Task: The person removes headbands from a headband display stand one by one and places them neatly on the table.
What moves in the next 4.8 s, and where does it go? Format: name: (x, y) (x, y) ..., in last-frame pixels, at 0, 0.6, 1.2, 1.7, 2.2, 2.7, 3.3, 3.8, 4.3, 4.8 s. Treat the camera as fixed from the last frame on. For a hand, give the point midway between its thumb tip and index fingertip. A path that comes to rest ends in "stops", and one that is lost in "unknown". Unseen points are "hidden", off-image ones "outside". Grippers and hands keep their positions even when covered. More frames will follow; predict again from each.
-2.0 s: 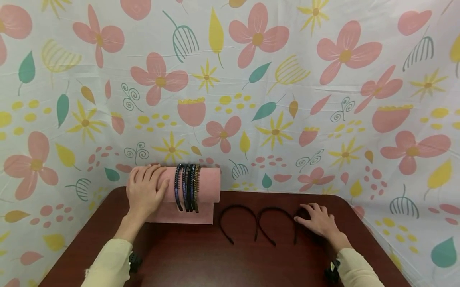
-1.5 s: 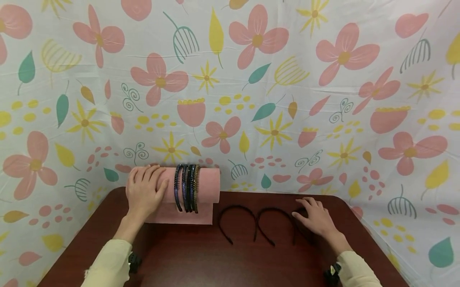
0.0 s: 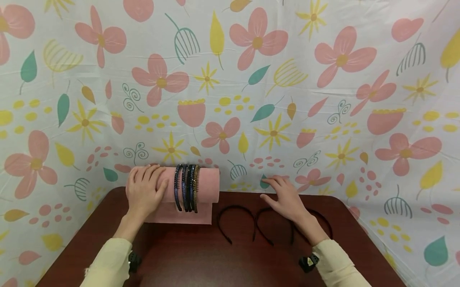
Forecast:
gold-beaded headband: (196, 187) (196, 187) (196, 187) (196, 187) (196, 187) (195, 186) (196, 185) (206, 186) (218, 185) (230, 185)
right hand: (268, 189) (250, 185) (226, 184) (208, 185) (203, 186) (200, 185) (201, 185) (210, 185) (221, 185) (234, 185)

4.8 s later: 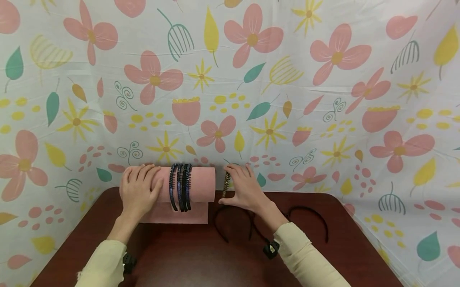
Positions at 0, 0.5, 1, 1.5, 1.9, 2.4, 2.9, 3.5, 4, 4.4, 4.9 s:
gold-beaded headband: (226, 184) (241, 186) (258, 190) (276, 194) (292, 197) (309, 203) (323, 211) (332, 219) (341, 224) stops
right hand: (230, 184) (243, 185) (259, 186) (276, 189) (291, 190) (303, 194) (317, 201) (326, 208) (335, 213) stops

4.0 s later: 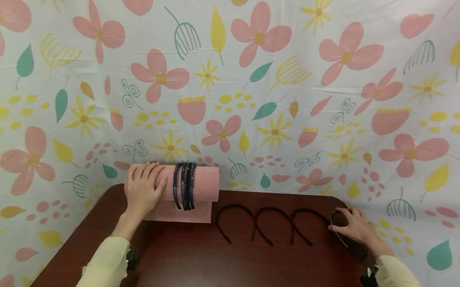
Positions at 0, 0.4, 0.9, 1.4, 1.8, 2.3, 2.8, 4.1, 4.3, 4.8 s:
right hand: (341, 216) (343, 217) (344, 217) (339, 215) (332, 209) (318, 200) (301, 190) (247, 179) (238, 179) (215, 179)

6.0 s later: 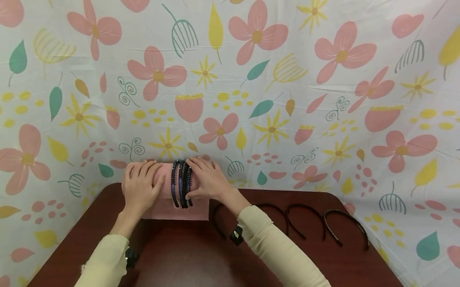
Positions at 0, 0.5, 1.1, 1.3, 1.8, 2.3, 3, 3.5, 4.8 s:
blue-beaded headband: (189, 183) (194, 183) (206, 183) (209, 183) (217, 183) (226, 180) (235, 188) (238, 200) (239, 248)
right hand: (194, 178) (197, 178) (208, 178) (211, 178) (219, 179) (229, 179) (241, 183) (243, 193) (231, 238)

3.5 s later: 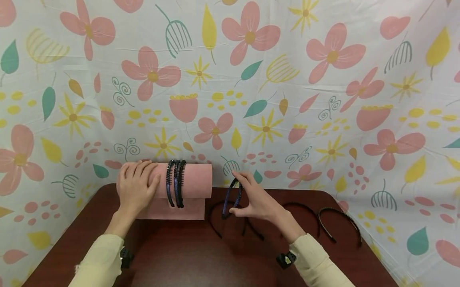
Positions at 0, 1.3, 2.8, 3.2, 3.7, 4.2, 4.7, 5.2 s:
blue-beaded headband: (232, 199) (234, 246) (239, 249) stops
right hand: (238, 191) (226, 237) (220, 219) (214, 203) (203, 187) (190, 179) stops

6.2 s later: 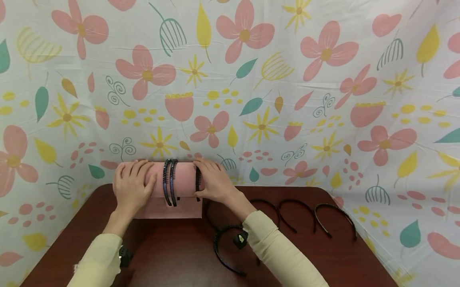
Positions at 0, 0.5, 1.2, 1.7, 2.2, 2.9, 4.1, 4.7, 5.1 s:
black toothed headband: (198, 181) (206, 181) (218, 182) (230, 188) (240, 196) (253, 206) (273, 238) (279, 251) (279, 251)
right hand: (201, 178) (208, 177) (220, 179) (229, 183) (237, 187) (250, 196) (263, 229) (266, 244) (265, 239)

